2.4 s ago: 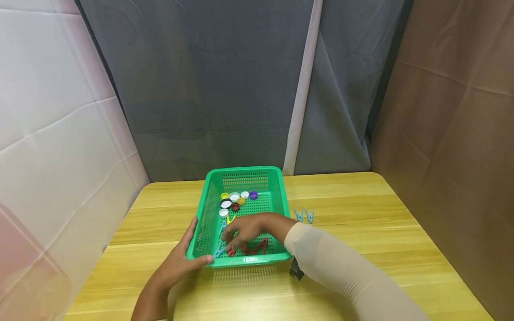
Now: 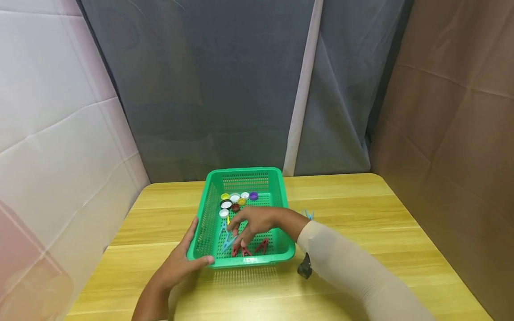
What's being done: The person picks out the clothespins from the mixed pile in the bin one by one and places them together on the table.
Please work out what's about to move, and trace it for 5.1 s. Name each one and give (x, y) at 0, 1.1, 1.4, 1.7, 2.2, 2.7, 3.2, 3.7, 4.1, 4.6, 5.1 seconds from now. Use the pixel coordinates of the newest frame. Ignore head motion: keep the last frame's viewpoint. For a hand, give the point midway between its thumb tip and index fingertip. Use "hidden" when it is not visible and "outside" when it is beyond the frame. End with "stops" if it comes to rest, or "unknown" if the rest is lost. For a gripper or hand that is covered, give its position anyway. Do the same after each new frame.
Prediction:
blue clothespin: (228, 243) (254, 229) (261, 226) (269, 222) (291, 216) (309, 216) (317, 218) (321, 216) stops
right hand: (224, 237) (240, 230) (245, 227) (254, 224) (275, 216) (291, 216) (301, 216) (305, 213) stops

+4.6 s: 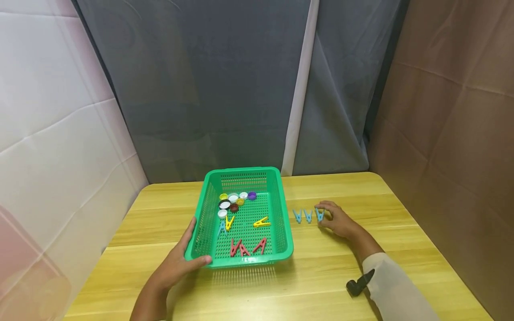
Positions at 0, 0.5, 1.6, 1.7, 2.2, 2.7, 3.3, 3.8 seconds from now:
right hand: (304, 213) (304, 214) (304, 215) (304, 215) (304, 213) (306, 207) (285, 188) (252, 202)

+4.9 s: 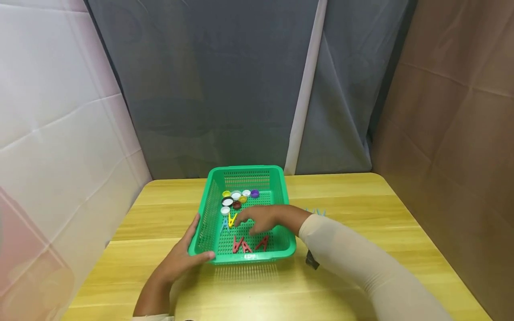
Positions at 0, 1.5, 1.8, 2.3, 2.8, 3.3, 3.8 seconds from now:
blue clothespin: (225, 223) (225, 223) (225, 223) (227, 222) (233, 223) (239, 219) (243, 219)

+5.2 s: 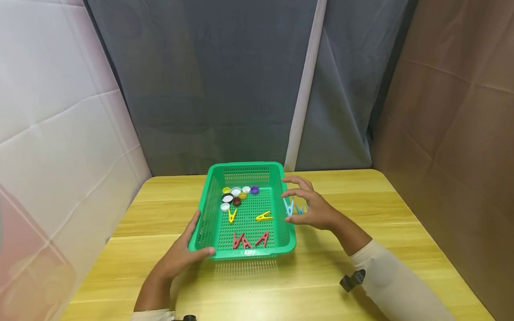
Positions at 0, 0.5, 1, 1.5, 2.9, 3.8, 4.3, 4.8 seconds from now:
blue clothespin: (289, 208) (305, 208) (309, 212) (305, 218) (303, 227) stops
right hand: (272, 209) (288, 208) (291, 212) (290, 218) (290, 225) (291, 225) (289, 217) (291, 204)

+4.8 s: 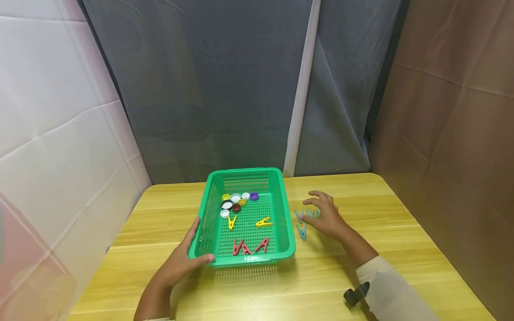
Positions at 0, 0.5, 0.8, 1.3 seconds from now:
right hand: (290, 209) (285, 192) (271, 191) (245, 195)

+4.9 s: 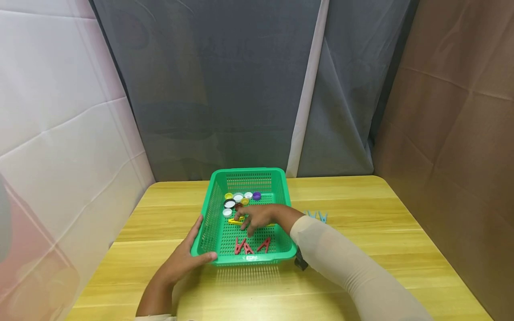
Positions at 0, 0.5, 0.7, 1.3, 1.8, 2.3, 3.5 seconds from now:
yellow clothespin: (235, 220) (235, 221) (235, 221) (238, 221) (242, 218) (246, 217) (255, 217)

